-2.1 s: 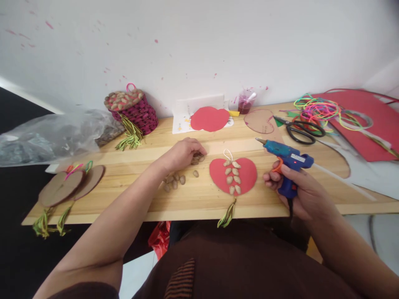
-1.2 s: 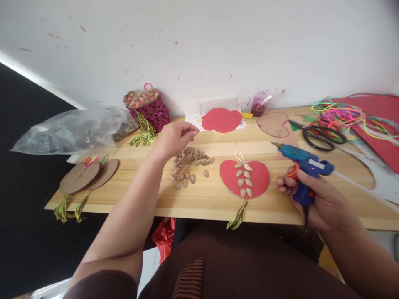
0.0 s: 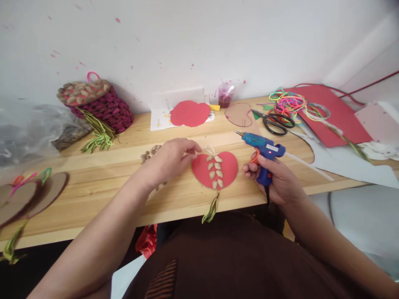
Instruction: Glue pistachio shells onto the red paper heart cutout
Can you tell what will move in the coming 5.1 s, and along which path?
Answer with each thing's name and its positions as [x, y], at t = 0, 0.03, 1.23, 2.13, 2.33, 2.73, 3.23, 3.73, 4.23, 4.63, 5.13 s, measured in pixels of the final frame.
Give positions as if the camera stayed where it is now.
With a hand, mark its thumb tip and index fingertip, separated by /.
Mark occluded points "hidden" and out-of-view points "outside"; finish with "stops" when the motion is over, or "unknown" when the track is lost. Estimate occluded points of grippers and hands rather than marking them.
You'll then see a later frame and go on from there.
blue hot glue gun: [266, 149] [266, 150] [254, 147] [254, 146] [254, 147] [253, 146] [254, 145] [254, 146] [253, 145] [254, 144] [257, 146]
left hand: [191, 155]/[198, 155] [192, 156]/[202, 154] [207, 156]/[217, 155] [208, 155]/[215, 155] [207, 156]/[215, 156] [209, 157]/[215, 157] [208, 156]/[214, 158] [210, 159]/[213, 159] [210, 157]/[210, 159] [212, 154]/[214, 155] [221, 157]/[218, 161]
right hand: [256, 157]/[254, 158] [256, 156]/[254, 158] [245, 152]/[244, 156] [245, 152]/[244, 158] [245, 153]/[245, 158] [244, 153]/[244, 157] [245, 153]/[245, 158] [245, 154]/[245, 159] [244, 154]/[245, 158] [246, 152]/[245, 158] [247, 152]/[247, 156]

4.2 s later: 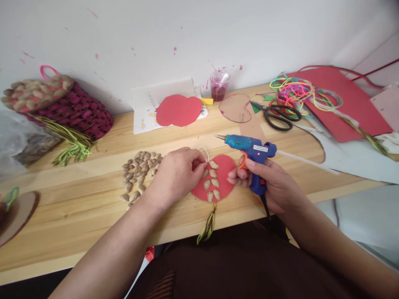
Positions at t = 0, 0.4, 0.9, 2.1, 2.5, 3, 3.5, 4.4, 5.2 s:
blue hot glue gun: [255, 149] [256, 149] [260, 151] [282, 151] [299, 167] [322, 191] [322, 194] [320, 189] [319, 189]
pistachio shell: [214, 164] [214, 164] [214, 166] [206, 135] [205, 144] [212, 156] [213, 159] stops
left hand: [203, 164]/[204, 166] [205, 161]/[208, 161] [215, 163]/[213, 167] [205, 132]/[199, 145] [200, 148]/[199, 153] [208, 162]/[207, 159] [210, 167]/[208, 160] stops
right hand: [244, 161]/[245, 166] [246, 160]/[245, 165] [248, 160]/[247, 163] [273, 156]/[256, 164] [281, 181]/[254, 188] [289, 207]/[263, 212] [289, 209]/[264, 218] [285, 204]/[265, 217] [287, 203]/[266, 217]

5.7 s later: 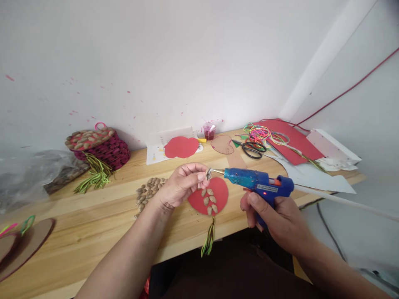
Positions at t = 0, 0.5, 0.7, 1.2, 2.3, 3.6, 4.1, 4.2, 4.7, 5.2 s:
blue hot glue gun: [262, 184] [259, 182] [266, 181] [257, 191] [256, 190] [256, 189] [256, 181] [256, 176] [249, 171] [246, 172]
pistachio shell: [208, 174] [209, 174] [208, 173] [205, 169] [206, 170] [206, 171] [202, 167] [203, 169] [210, 184] [212, 182]
left hand: [207, 175]/[206, 175] [208, 175]/[205, 177] [206, 174]/[205, 173] [203, 169]/[203, 169] [204, 170]/[205, 169] [204, 170]/[205, 169] [200, 166]/[199, 171] [202, 169]/[200, 170] [209, 183]/[209, 183] [213, 183]/[208, 185]
right hand: [247, 193]/[245, 208] [245, 191]/[244, 206] [251, 191]/[245, 201] [244, 202]/[240, 211] [240, 199]/[239, 213] [241, 199]/[242, 212] [243, 188]/[238, 197] [248, 180]/[242, 188] [244, 172]/[239, 178] [239, 173]/[233, 178]

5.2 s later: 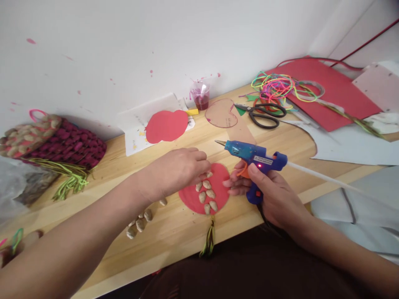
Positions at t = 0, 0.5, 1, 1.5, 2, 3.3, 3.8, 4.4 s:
left hand: [209, 176]/[203, 176] [208, 176]/[200, 178] [207, 175]/[201, 179] [208, 176]/[201, 178] [207, 175]/[200, 178] [201, 170]/[204, 169] [206, 179]/[212, 177] [210, 177]/[211, 180]
right hand: [246, 163]/[238, 168] [245, 163]/[235, 168] [245, 165]/[234, 172] [244, 165]/[233, 173] stops

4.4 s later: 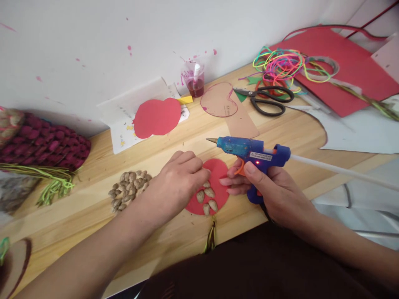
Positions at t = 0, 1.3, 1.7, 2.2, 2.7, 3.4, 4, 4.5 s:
blue hot glue gun: [256, 154] [255, 154] [255, 154] [255, 158] [256, 161] [255, 160] [276, 182] outside
pistachio shell: hidden hidden hidden hidden [189, 180] [181, 198] [166, 226] [166, 281]
left hand: [208, 176]/[209, 178] [199, 185]/[207, 173] [207, 182]/[206, 177] [205, 183]/[202, 182] [187, 182]/[192, 177] [189, 178]/[194, 174] [164, 228]/[168, 201] [161, 282]/[168, 242]
right hand: [242, 164]/[231, 172] [242, 164]/[234, 171] [242, 164]/[234, 172] [241, 166]/[236, 172] [241, 169]/[236, 173] [242, 170]/[235, 173] [262, 199]/[245, 194] unknown

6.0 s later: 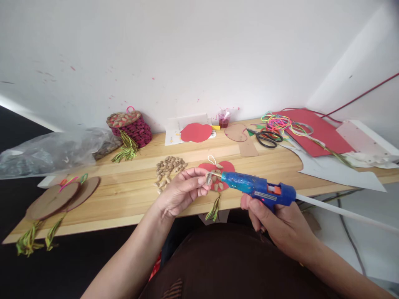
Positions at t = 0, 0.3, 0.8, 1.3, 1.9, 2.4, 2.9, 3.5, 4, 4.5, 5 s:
blue hot glue gun: [260, 190] [258, 189] [257, 188] [253, 190] [250, 192] [251, 192] [251, 191] [252, 190] [251, 189] [250, 186] [248, 183]
pistachio shell: [209, 179] [208, 178] [207, 177] [203, 173] [203, 173] [204, 173] [204, 173] [206, 173] [206, 172] [206, 170] [203, 166]
left hand: [208, 179]/[207, 176] [206, 179]/[206, 176] [206, 178]/[205, 175] [201, 173]/[201, 170] [203, 173]/[203, 170] [203, 173]/[203, 171] [202, 174]/[203, 172] [205, 173]/[205, 171] [206, 172]/[205, 169] [205, 170]/[205, 168] [202, 166]/[203, 166]
right hand: [249, 198]/[253, 216] [247, 197]/[251, 215] [245, 196]/[249, 212] [244, 199]/[249, 215] [240, 202]/[242, 214] [242, 201]/[245, 215] [242, 201]/[245, 214] [243, 200]/[249, 214] [242, 197]/[249, 213] [241, 196]/[249, 210] [240, 192]/[245, 206]

